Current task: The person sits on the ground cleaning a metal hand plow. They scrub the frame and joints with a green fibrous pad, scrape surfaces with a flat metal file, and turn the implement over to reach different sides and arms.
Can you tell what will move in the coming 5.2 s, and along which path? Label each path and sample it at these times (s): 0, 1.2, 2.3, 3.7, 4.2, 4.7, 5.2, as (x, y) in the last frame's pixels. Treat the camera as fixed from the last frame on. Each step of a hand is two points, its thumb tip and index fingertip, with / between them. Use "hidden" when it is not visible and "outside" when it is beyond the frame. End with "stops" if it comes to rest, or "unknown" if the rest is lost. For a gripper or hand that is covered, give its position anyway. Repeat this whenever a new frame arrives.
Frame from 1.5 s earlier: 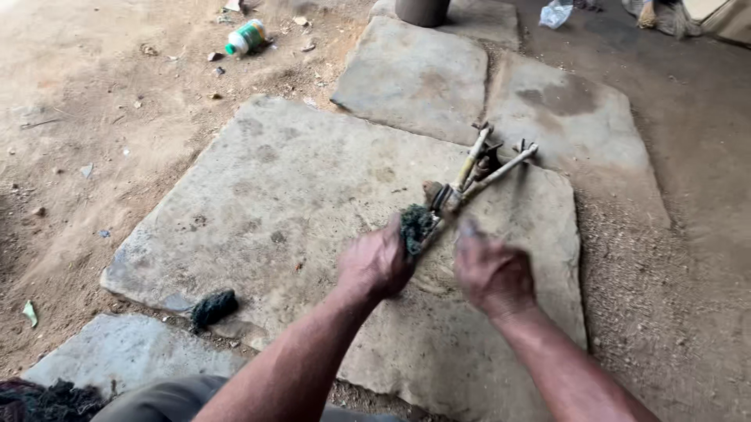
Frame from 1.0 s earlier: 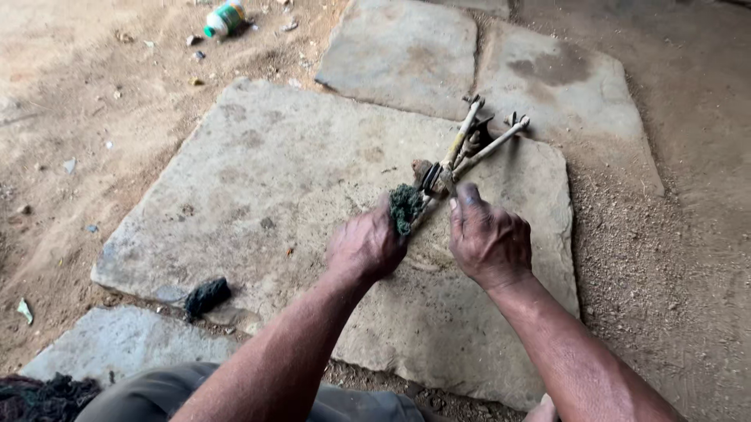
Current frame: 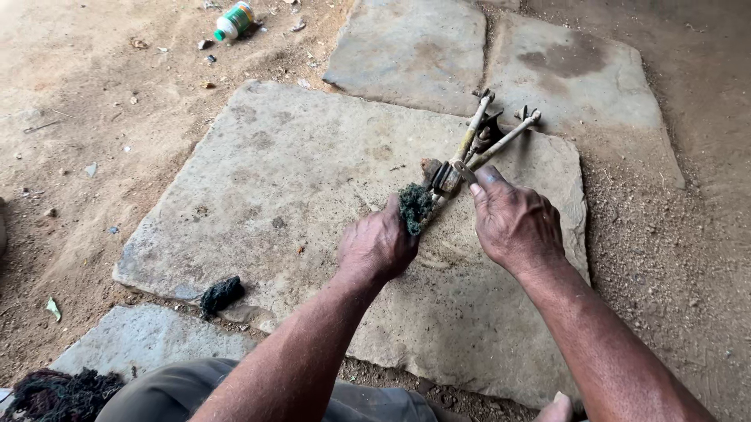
green fibrous scrubbing pad: (414, 206) (416, 206) (404, 212) (432, 208) stops
long flat metal file blade: (469, 177) (556, 251) (564, 217) (578, 106) (562, 70) (530, 46) (534, 77)
left hand: (408, 232)/(391, 208) (410, 227)/(392, 201) (401, 233)/(384, 199) (419, 232)/(407, 212) (419, 231)/(411, 201) stops
right hand: (475, 187)/(477, 185) (483, 200)/(476, 187) (482, 165)/(472, 142) (476, 152)/(462, 154) (465, 152)/(450, 168) (453, 150)/(463, 166) (454, 146)/(455, 161)

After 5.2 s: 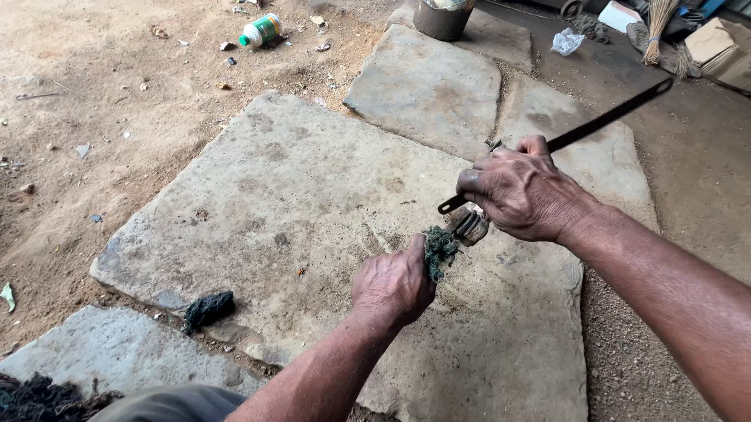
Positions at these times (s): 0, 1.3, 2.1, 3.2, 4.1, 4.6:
metal hand plow frame with jointed rods: (472, 225) (472, 224) (478, 207) (483, 195) (482, 196) (478, 206)
long flat metal file blade: (557, 144) (568, 179) (607, 280) (591, 270) (611, 266) (625, 266)
left hand: (420, 270)/(414, 239) (419, 265)/(416, 233) (415, 275)/(407, 248) (413, 269)/(409, 246) (422, 270)/(411, 237) (406, 262)/(410, 240)
right hand: (471, 194)/(468, 208) (479, 207)/(477, 209) (489, 246)/(473, 214) (475, 224)/(470, 217) (486, 225)/(490, 225) (488, 228)/(487, 222)

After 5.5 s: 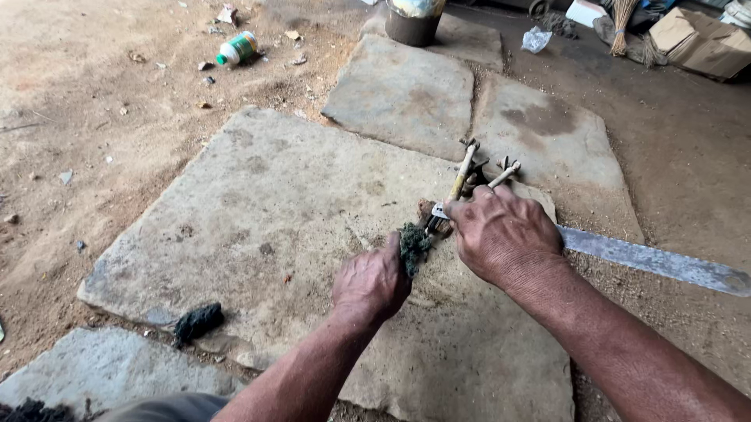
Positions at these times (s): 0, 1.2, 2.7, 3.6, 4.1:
metal hand plow frame with jointed rods: (453, 197) (460, 208) (457, 204) (454, 205) (465, 216)
green fibrous scrubbing pad: (413, 246) (424, 251) (420, 255) (416, 256) (431, 272)
long flat metal file blade: (593, 246) (591, 288) (623, 290) (614, 285) (638, 336)
left hand: (394, 256)/(392, 233) (409, 264)/(402, 241) (404, 269)/(398, 242) (400, 273)/(396, 243) (403, 282)/(405, 264)
right hand: (471, 224)/(461, 213) (478, 246)/(461, 214) (461, 221)/(459, 215) (458, 222)/(457, 215) (473, 242)/(473, 238)

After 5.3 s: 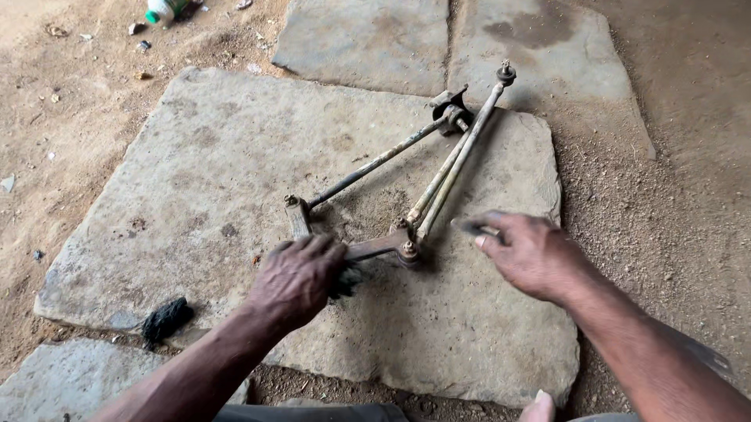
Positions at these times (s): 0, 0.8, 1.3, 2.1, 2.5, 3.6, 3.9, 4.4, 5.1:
metal hand plow frame with jointed rods: (417, 205) (423, 205) (422, 209) (425, 204) (432, 192) (431, 211) (420, 186) (409, 192) (416, 177)
green fibrous scrubbing pad: (346, 280) (352, 259) (358, 255) (366, 254) (375, 249) (283, 191) (283, 136) (339, 157) (380, 187)
long flat metal file blade: (593, 291) (560, 261) (565, 248) (560, 253) (550, 240) (479, 291) (471, 258) (601, 257) (565, 269)
left hand: (340, 270)/(337, 251) (325, 257)/(330, 255) (328, 258)/(332, 255) (338, 259)/(340, 250) (352, 259)/(349, 255) (303, 189)/(321, 202) (308, 149)/(328, 160) (365, 175)/(384, 175) (398, 209)/(394, 157)
right hand: (485, 244)/(475, 230) (446, 245)/(442, 239) (452, 238)/(451, 228) (438, 229)/(453, 229) (426, 230)/(449, 221) (452, 221)/(453, 226) (439, 195)/(435, 196) (478, 225)/(487, 212) (452, 237)/(446, 225)

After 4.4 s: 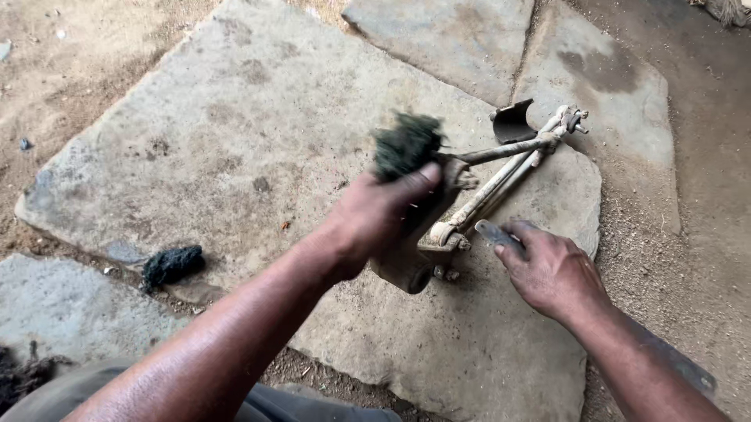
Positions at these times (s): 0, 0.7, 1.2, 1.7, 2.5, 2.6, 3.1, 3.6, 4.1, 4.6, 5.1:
metal hand plow frame with jointed rods: (469, 205) (491, 195) (487, 197) (471, 180) stops
green fibrous scrubbing pad: (407, 145) (447, 193) (435, 189) (399, 159) (407, 186) (405, 182) (408, 184) (417, 186) (414, 180) stops
long flat metal file blade: (616, 319) (586, 323) (576, 323) (442, 233) (405, 248) (403, 235) (419, 232) (432, 228) (540, 304) (426, 224) (545, 272)
left hand: (435, 175)/(443, 179) (465, 223)/(470, 166) (461, 220)/(463, 166) (428, 184)/(426, 170) (430, 199)/(448, 177) (430, 188)/(448, 164) (426, 201)/(443, 168) (429, 203)/(442, 173) (429, 196)/(445, 151) (429, 200)/(435, 175) (434, 190)/(444, 157)
right hand: (503, 251)/(511, 240) (478, 258)/(474, 244) (473, 250)/(473, 240) (458, 244)/(458, 226) (418, 246)/(410, 239) (416, 238)/(407, 231) (428, 245)/(424, 234) (434, 234)/(431, 232) (422, 225)/(431, 234) (427, 224)/(425, 228) (432, 224)/(425, 210)

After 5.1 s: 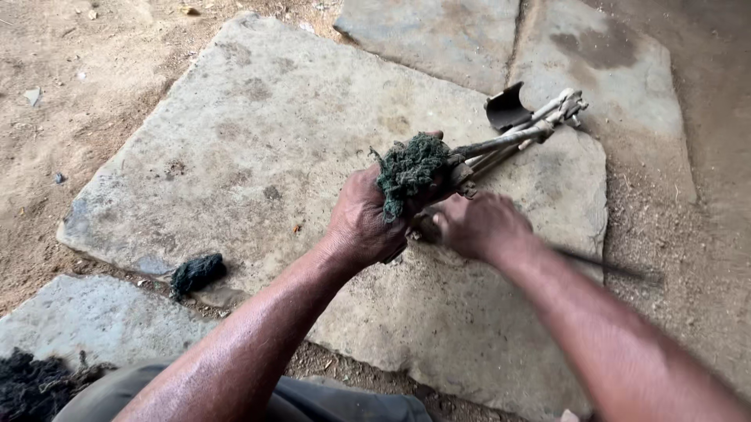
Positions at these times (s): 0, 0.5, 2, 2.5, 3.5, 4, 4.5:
metal hand plow frame with jointed rods: (472, 166) (474, 165) (460, 170) (456, 169) (468, 167) stops
green fibrous scrubbing pad: (412, 171) (422, 169) (399, 160) (381, 148) (411, 167) (405, 163) (408, 162)
long flat metal file blade: (557, 251) (442, 211) (448, 333) (455, 319) (447, 208) (432, 214) (432, 213)
left hand: (433, 179)/(440, 146) (422, 194)/(422, 177) (418, 189)/(408, 179) (391, 163)/(400, 164) (426, 188)/(418, 183) (423, 183)/(413, 175) (404, 176)/(409, 183)
right hand: (440, 215)/(433, 203) (443, 216)/(445, 222) (410, 236)/(392, 228) (417, 226)/(412, 242) (448, 213)/(450, 199) (442, 215)/(435, 199) (446, 224)/(442, 211)

